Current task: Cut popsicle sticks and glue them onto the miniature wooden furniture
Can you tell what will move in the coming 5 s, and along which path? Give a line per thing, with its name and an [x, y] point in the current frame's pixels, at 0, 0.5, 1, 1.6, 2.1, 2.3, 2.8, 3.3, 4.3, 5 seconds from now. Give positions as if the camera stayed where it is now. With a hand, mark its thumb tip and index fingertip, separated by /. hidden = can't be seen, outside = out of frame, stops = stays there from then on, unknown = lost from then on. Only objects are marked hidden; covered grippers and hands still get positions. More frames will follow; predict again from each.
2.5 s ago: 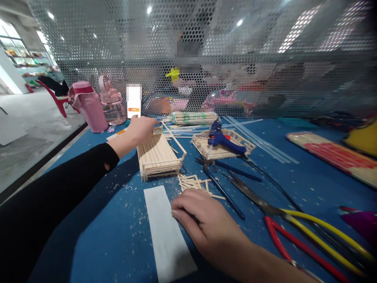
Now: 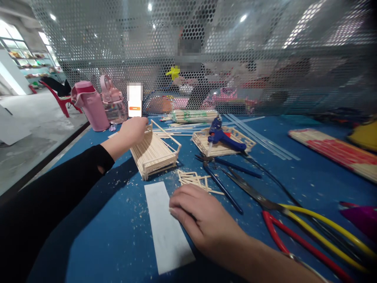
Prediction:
left hand: [142, 128]/[146, 125] [149, 134]/[144, 133] [149, 132]/[146, 131] [143, 135]/[144, 133] [127, 139]/[127, 141] [158, 226]/[151, 219] [165, 247]/[159, 210] [165, 243]/[163, 175] [163, 242]/[161, 173] [154, 198]/[155, 195]
right hand: [173, 204]/[170, 212] [173, 204]/[169, 212] [173, 205]/[168, 212] [173, 207]/[169, 214] [172, 206]/[169, 213] [174, 199]/[171, 206] [161, 215]/[165, 223] [155, 210]/[161, 220] [153, 208]/[157, 211] [158, 194]/[158, 199]

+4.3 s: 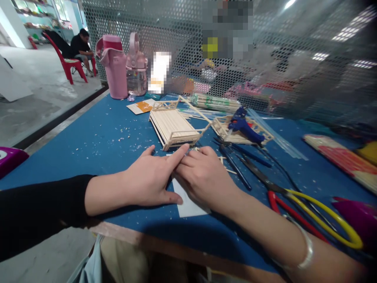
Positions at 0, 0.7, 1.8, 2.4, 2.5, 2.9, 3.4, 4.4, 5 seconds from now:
left hand: [181, 202]/[187, 146] [182, 165]/[180, 164] [187, 225]/[180, 210] [190, 258]/[180, 216] [191, 254]/[179, 216] [192, 252]/[176, 218] [188, 248]/[174, 221] [193, 254]/[176, 219] [190, 173]/[185, 184]
right hand: [176, 174]/[177, 178] [189, 161]/[186, 166] [192, 166]/[181, 165] [180, 176]/[183, 186] [180, 175]/[183, 185] [179, 177]/[184, 187] [180, 175]/[183, 185] [180, 178]/[182, 186] [194, 158]/[190, 164]

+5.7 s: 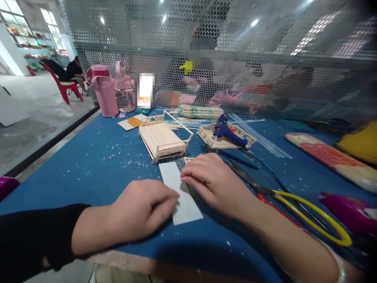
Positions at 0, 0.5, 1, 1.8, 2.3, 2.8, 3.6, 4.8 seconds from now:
miniature wooden stick bed: [163, 138] [163, 138] [163, 138] [163, 138] [165, 144] [166, 149] [171, 151] [166, 149]
short wooden stick piece: [181, 179] hidden hidden [177, 161] [169, 147] [163, 150] hidden [162, 152]
left hand: [180, 207]/[182, 211] [190, 274]/[183, 229] [190, 272]/[184, 231] [161, 160]/[155, 145] [168, 156]/[170, 153] [165, 153]/[172, 158] [163, 151]/[164, 156] [166, 167]/[167, 155]
right hand: [181, 179]/[180, 186] [179, 184]/[180, 192] [177, 183]/[178, 191] [177, 158]/[176, 162] [176, 146]/[167, 148] [170, 148]/[161, 151] [192, 143]/[178, 130] [168, 149]/[162, 149]

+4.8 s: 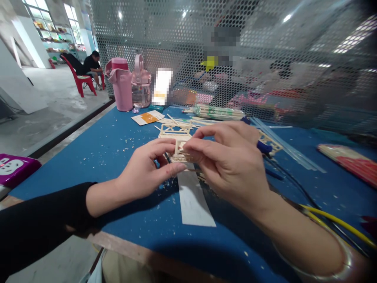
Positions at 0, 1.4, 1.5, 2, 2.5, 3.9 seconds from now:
short wooden stick piece: [182, 149] [175, 151] [174, 150] [173, 145] [176, 145] [195, 188]
left hand: [185, 166]/[186, 153] [181, 155]/[182, 159] [181, 155]/[181, 159] [179, 145]/[177, 149] [178, 146]/[177, 153] [191, 219]/[185, 217]
right hand: [189, 147]/[182, 146] [184, 150]/[176, 152] [184, 151]/[175, 153] [186, 159]/[187, 144] [182, 155]/[177, 144] [198, 185]/[196, 191]

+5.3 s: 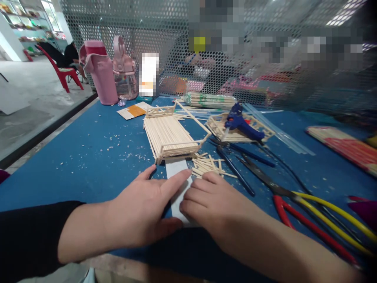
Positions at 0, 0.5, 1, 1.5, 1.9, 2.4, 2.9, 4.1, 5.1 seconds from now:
miniature wooden stick bed: [171, 135] [171, 135] [171, 133] [167, 135] [167, 136] [168, 135] [168, 137] [185, 142] [186, 144]
short wooden stick piece: hidden hidden [192, 161] [172, 145] [169, 146] [168, 145] [164, 146] [173, 140] [175, 136]
left hand: [176, 220]/[191, 173] [179, 222]/[191, 175] [165, 161]/[164, 145] [170, 149]/[175, 143] [172, 154]/[178, 150] [169, 150]/[178, 151] [164, 152]/[168, 153] [175, 141]/[182, 146] [175, 148]/[188, 133]
right hand: [187, 206]/[184, 216] [182, 206]/[181, 214] [193, 155]/[189, 161] [178, 145]/[171, 146] [180, 144]/[174, 145] [178, 145]/[170, 146] [171, 148]/[167, 147] [174, 135]/[172, 124] [176, 136]/[174, 110]

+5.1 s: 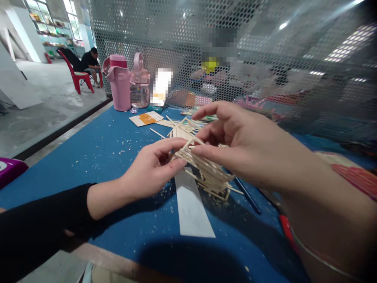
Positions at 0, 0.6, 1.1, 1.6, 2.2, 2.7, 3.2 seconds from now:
miniature wooden stick bed: [197, 156] [196, 157] [198, 159] [197, 155] [193, 141] [191, 133] [191, 136]
left hand: [189, 159]/[202, 146] [187, 152]/[198, 150] [187, 150]/[188, 153] [179, 142]/[181, 144] [176, 129]/[177, 131] [183, 132]/[183, 132] [188, 145]/[185, 137]
right hand: [192, 148]/[191, 124] [190, 149]/[193, 123] [186, 151]/[187, 131] unknown

